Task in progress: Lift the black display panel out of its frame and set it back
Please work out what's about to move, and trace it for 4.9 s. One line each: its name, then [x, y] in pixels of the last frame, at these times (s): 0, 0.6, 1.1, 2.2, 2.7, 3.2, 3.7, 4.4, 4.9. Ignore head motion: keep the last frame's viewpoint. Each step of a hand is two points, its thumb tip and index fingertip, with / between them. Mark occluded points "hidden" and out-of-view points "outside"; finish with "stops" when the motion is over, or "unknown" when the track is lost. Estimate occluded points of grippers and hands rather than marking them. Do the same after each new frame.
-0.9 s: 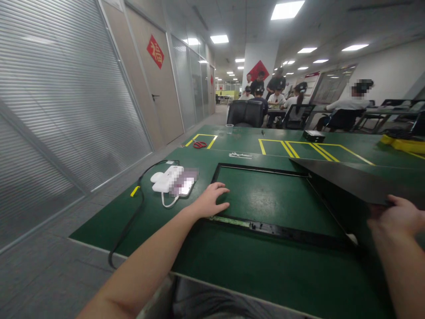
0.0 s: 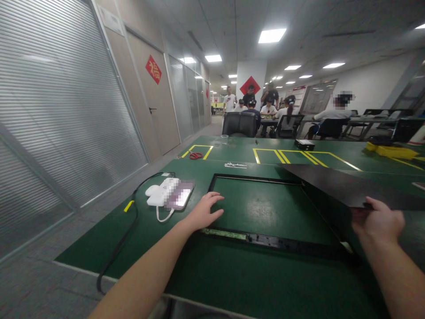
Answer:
black display panel: [352, 186] [299, 186] [273, 189] [259, 196] [264, 202] [264, 205] stops
left hand: [222, 211]/[225, 201] [203, 182]/[210, 184] [202, 188]/[205, 180] [204, 202]/[204, 189] [209, 205]/[207, 193] [212, 207]/[209, 197] [217, 203]/[216, 194] [213, 205]/[213, 194] [213, 208]/[213, 199]
right hand: [360, 200]/[378, 201] [353, 200]/[357, 195] [328, 204]/[326, 199] [323, 200]/[322, 197] [326, 206]/[326, 201] [319, 205]/[320, 204] [320, 205]/[319, 204] [320, 207]/[319, 207] [320, 207]/[318, 209]

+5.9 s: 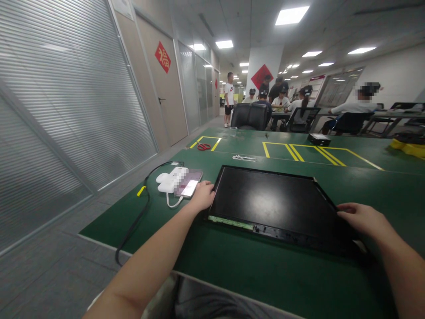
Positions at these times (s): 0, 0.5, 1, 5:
left hand: [213, 193]/[216, 191] [219, 185]/[219, 179] [218, 182]/[216, 177] [220, 198]/[226, 190]

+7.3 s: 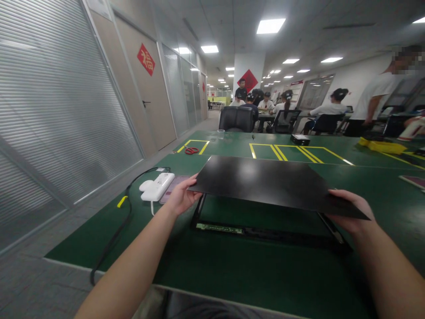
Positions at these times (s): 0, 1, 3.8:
black display panel: [269, 181] [247, 189] [259, 201]
left hand: [197, 182]/[203, 172] [194, 190]/[196, 178] [207, 200]/[208, 200]

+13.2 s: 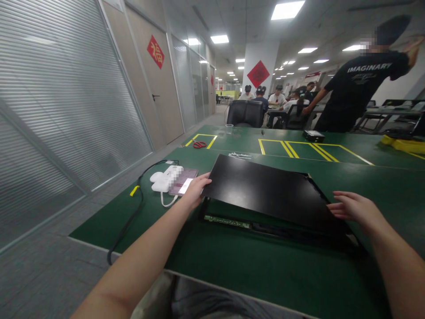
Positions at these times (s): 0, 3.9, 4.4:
left hand: [213, 183]/[217, 174] [217, 194]/[217, 189] [215, 195]/[217, 190]

